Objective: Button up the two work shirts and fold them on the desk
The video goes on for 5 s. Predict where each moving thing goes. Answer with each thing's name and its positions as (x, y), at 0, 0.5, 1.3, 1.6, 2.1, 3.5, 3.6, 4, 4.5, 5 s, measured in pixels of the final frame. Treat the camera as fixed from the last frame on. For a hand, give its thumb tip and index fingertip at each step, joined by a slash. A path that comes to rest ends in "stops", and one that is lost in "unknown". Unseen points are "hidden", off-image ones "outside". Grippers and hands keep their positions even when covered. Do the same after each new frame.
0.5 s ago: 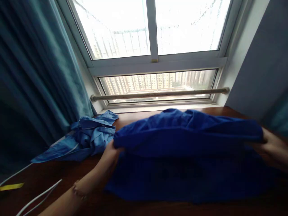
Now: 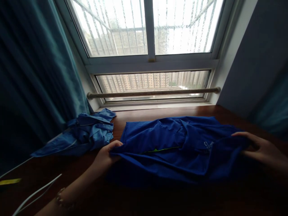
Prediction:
dark blue work shirt: (180, 150) (178, 153) (180, 147) (171, 149) (178, 149) (177, 154) (178, 153) (176, 153) (178, 159) (178, 153)
left hand: (124, 155)/(123, 150) (109, 174)/(119, 168) (166, 151)/(167, 166) (161, 153)/(160, 149) (158, 156)/(155, 149) (169, 183)/(176, 158) (169, 186)/(176, 160) (168, 186)/(176, 160) (157, 156)/(171, 151) (150, 145)/(155, 137)
right hand: (239, 151)/(237, 135) (262, 163)/(256, 153) (179, 172)/(173, 170) (176, 160)/(176, 157) (188, 128)/(189, 129) (191, 172)/(177, 144) (190, 169)/(175, 143) (191, 162)/(177, 139) (189, 169)/(184, 147) (157, 172)/(151, 155)

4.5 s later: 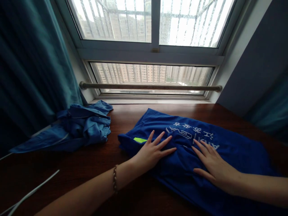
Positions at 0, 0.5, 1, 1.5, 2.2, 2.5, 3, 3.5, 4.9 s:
dark blue work shirt: (191, 159) (200, 155) (216, 149) (247, 144) (253, 145) (237, 125) stops
light blue work shirt: (76, 128) (76, 128) (76, 128) (76, 128) (76, 128) (76, 128) (76, 128) (77, 128) (149, 124)
left hand: (161, 154)/(177, 149) (152, 142)/(158, 133) (170, 162)/(181, 156) (169, 158)/(174, 147) (169, 158)/(174, 147) (170, 159)/(174, 148) (171, 159)/(172, 148) (109, 122)/(107, 120) (149, 137)/(149, 134)
right hand: (195, 168)/(189, 145) (162, 170)/(155, 152) (173, 146)/(168, 134) (206, 128)/(204, 121) (215, 125)/(211, 119) (172, 119)/(173, 111) (161, 132)/(160, 125) (161, 133)/(160, 126) (195, 109)/(199, 106)

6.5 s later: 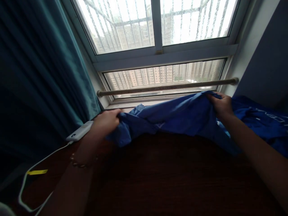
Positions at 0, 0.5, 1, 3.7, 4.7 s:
light blue work shirt: (173, 119) (149, 132) (164, 150) (168, 154) (171, 154)
left hand: (118, 119)/(122, 115) (58, 103)/(58, 102) (131, 110)/(133, 110) (138, 127)/(133, 121) (153, 118)/(152, 120)

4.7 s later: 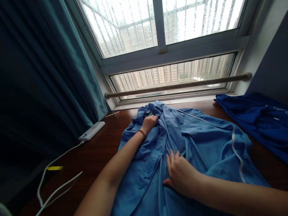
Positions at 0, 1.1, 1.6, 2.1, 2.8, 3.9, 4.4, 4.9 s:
light blue work shirt: (176, 156) (181, 158) (182, 155) (173, 161) (168, 156) (168, 151) (168, 153) (169, 155)
left hand: (158, 119)/(156, 120) (160, 145)/(163, 141) (160, 129)/(154, 122) (157, 127)/(152, 122) (139, 122)/(132, 117) (152, 124)/(151, 125) (153, 127)/(155, 124) (153, 127)/(157, 121)
right hand: (165, 183)/(167, 156) (212, 120)/(215, 120) (213, 104)/(213, 108) (178, 140)/(174, 131) (185, 121)/(185, 120) (167, 131)/(166, 131) (168, 118)/(170, 119) unknown

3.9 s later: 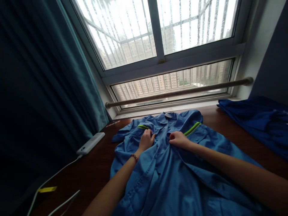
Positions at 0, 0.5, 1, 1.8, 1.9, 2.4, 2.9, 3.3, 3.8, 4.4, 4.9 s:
light blue work shirt: (173, 165) (174, 167) (174, 169) (174, 169) (174, 169) (174, 170) (175, 171) stops
left hand: (154, 134)/(153, 134) (155, 137)/(158, 133) (155, 137)/(159, 130) (156, 136)/(156, 134) (156, 136)/(157, 134) (159, 135)/(156, 134) (167, 136)/(164, 135) stops
right hand: (170, 142)/(170, 141) (171, 128)/(173, 128) unknown

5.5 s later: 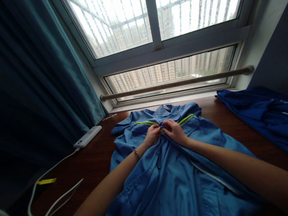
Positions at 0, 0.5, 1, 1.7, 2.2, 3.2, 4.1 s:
left hand: (162, 127)/(159, 126) (162, 128)/(158, 125) (165, 130)/(160, 126) (162, 125)/(159, 116) (160, 132)/(158, 125) (163, 149)/(159, 151) (166, 141)/(165, 139)
right hand: (164, 129)/(162, 126) (164, 126)/(163, 127) (165, 126)/(164, 126) (169, 134)/(170, 132) (172, 137)/(173, 140) (173, 129)/(172, 128) (169, 138)/(164, 132)

